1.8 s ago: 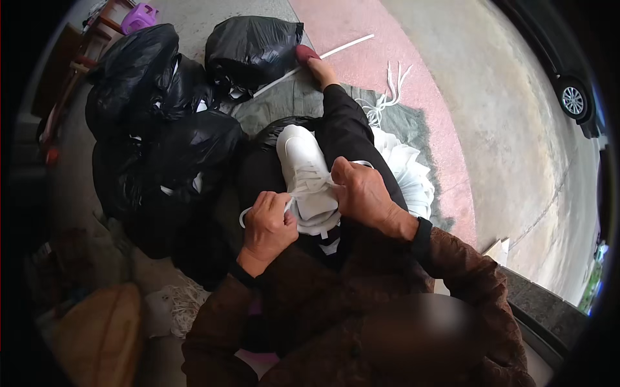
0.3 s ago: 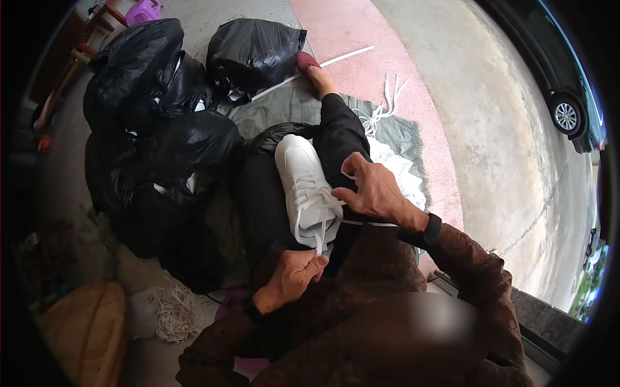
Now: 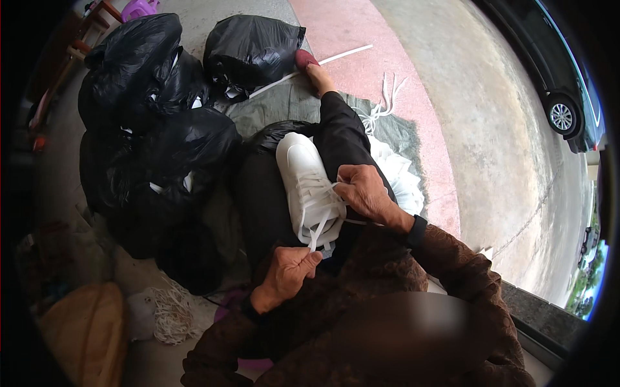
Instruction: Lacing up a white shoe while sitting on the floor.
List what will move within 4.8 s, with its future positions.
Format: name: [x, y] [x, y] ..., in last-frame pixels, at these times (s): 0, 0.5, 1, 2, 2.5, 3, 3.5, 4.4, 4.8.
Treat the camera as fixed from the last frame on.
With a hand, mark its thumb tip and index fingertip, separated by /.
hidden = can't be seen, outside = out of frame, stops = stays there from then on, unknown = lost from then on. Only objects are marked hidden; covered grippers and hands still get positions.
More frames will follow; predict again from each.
white shoe upper: [309, 189] [308, 189] [312, 190] [308, 190] [310, 190] [310, 185] [307, 186] [313, 186] [319, 180]
white shoelace: [321, 201] [305, 206] [296, 197] [308, 209] [313, 201] [311, 196] [308, 199] [322, 202] [330, 201]
left hand: [320, 250]/[310, 272] [229, 219]/[215, 212] [177, 178]/[187, 191] [288, 218]/[285, 213] [303, 210]/[292, 194] [295, 214]/[291, 212] [297, 224]/[296, 221] [298, 229]/[295, 225] [320, 222]/[321, 226]
right hand: [340, 189]/[343, 183] [354, 217]/[360, 213] [349, 213]/[340, 199] [338, 206]/[343, 203] [336, 205]/[341, 201] [334, 203]/[336, 196] [325, 229]/[321, 219] [334, 229]/[337, 225] [329, 225]/[331, 222]

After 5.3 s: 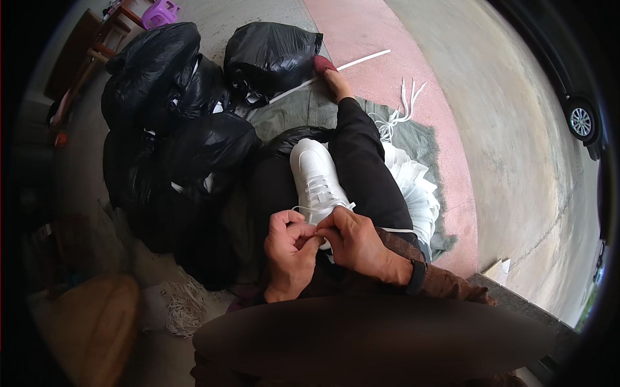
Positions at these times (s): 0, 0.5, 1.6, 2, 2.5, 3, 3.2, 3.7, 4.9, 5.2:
white shoelace: [322, 207] [314, 212] [336, 218] [335, 217] [317, 205] [305, 196] [294, 196] [295, 201] [307, 201] [307, 201]
white shoe upper: hidden hidden hidden hidden hidden hidden [402, 258] [394, 252] [436, 212] [383, 198]
white shoe upper: hidden hidden hidden hidden hidden hidden hidden hidden [451, 248] [434, 209]
left hand: [318, 235]/[302, 217] [289, 253]/[280, 236] [330, 247]/[320, 243] [329, 234]/[337, 228] [306, 214]/[296, 210] [293, 183]/[292, 177] [302, 191]/[297, 188] [296, 194]/[295, 190] [427, 262]/[437, 242] [393, 232]/[391, 207]
right hand: [320, 233]/[323, 224] [329, 217]/[333, 226] [341, 230]/[343, 231] [332, 245]/[330, 246] [317, 212]/[316, 217] [439, 204]/[438, 205] [426, 275]/[438, 263] [388, 267]/[410, 256] [459, 174]/[449, 195] [473, 185]/[465, 174]

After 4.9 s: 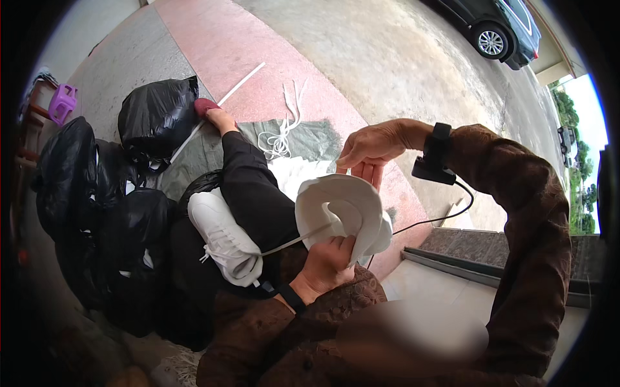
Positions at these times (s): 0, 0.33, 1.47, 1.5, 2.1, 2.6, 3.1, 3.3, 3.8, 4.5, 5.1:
white shoe upper: [334, 211] [264, 227] [224, 240] [222, 240] [222, 241] [220, 237] [226, 242] stops
white shoe upper: [378, 230] [342, 203] [324, 196] stops
white shoelace: hidden hidden hidden hidden [274, 141] [274, 137] [239, 284] [304, 173] [262, 266] [208, 291] [212, 224]
left hand: [353, 257]/[352, 236] [287, 253]/[278, 231] [228, 276]/[220, 264] [227, 276]/[221, 264] [246, 263]/[209, 255] [250, 266]/[210, 258] [221, 302]/[241, 316] [147, 323]/[163, 338] [239, 288]/[257, 296] [128, 365]/[123, 359] [208, 250]/[209, 249]
right hand: [340, 166]/[343, 188] [361, 168]/[353, 160] [258, 266]/[247, 244] [256, 266]/[246, 242] [283, 155]/[282, 157] [276, 154]/[275, 153] [274, 247]/[255, 244] [323, 166]/[319, 164] [287, 225]/[284, 227] [364, 151]/[363, 151] [243, 236]/[252, 242]

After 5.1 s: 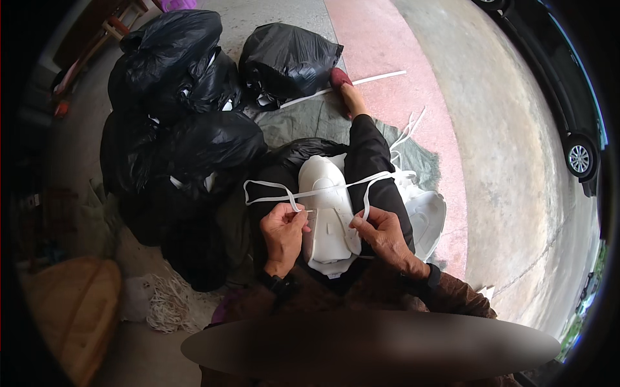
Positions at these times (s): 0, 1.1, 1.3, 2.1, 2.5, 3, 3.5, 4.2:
white shoelace: [325, 190] [333, 193] [335, 188] [329, 187] [337, 185] [329, 175] stops
left hand: [303, 211]/[304, 211] [313, 214]/[305, 210] [316, 210]/[310, 204] [307, 228]/[301, 204] [318, 211]/[318, 190] [309, 216]/[297, 195] [305, 219]/[297, 198] [309, 217]/[313, 196]
right hand: [353, 218]/[353, 228] [351, 222]/[349, 218] [352, 218]/[351, 214] [336, 213]/[329, 198] [343, 201]/[354, 198] [316, 220]/[338, 173] [326, 223]/[335, 188] [317, 214]/[321, 200]

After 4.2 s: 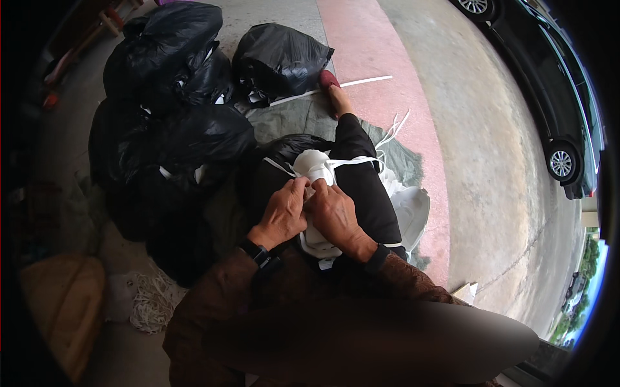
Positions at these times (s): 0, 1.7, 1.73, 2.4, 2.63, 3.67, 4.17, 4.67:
white shoelace: [327, 165] [343, 165] [342, 165] [339, 169] [333, 171] [330, 175] [339, 183] [368, 161]
left hand: [302, 204]/[308, 183] [331, 207]/[318, 197] [330, 208]/[319, 198] [330, 203]/[322, 200] [301, 206]/[294, 204] [301, 205]/[307, 206] [291, 197]/[283, 195] [292, 184]/[300, 169]
right hand: [311, 201]/[316, 188] [335, 203]/[336, 195] [336, 204]/[336, 197] [332, 207]/[334, 201] [334, 208]/[338, 198] [307, 265]/[311, 255] [364, 117]/[369, 127] [528, 58]/[521, 61]

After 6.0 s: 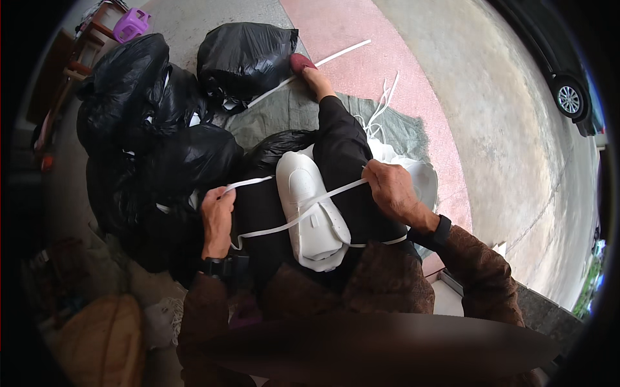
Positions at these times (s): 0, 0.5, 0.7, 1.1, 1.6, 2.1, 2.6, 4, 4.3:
white shoe upper: [310, 211] [308, 213] [309, 213] [308, 212] [310, 212] [291, 184] [286, 176] [294, 201] [296, 198]
white shoelace: [312, 203] [305, 209] [306, 208] [302, 210] [304, 207] [357, 181] [348, 178] [284, 215] [285, 212]
left hand: [227, 193]/[230, 197] [175, 236]/[183, 242] [262, 229]/[271, 237] [285, 215]/[277, 215] [291, 213]/[279, 202] [295, 225]/[271, 206] [286, 223]/[285, 219] [292, 223]/[311, 215] [295, 221]/[303, 212]
right hand: [367, 180]/[372, 182] [331, 208]/[332, 202] [331, 209]/[323, 199] [324, 207]/[327, 205] [324, 205]/[327, 202] [310, 217]/[313, 212] [288, 208]/[294, 205] [307, 220]/[309, 208] [299, 214]/[303, 213]

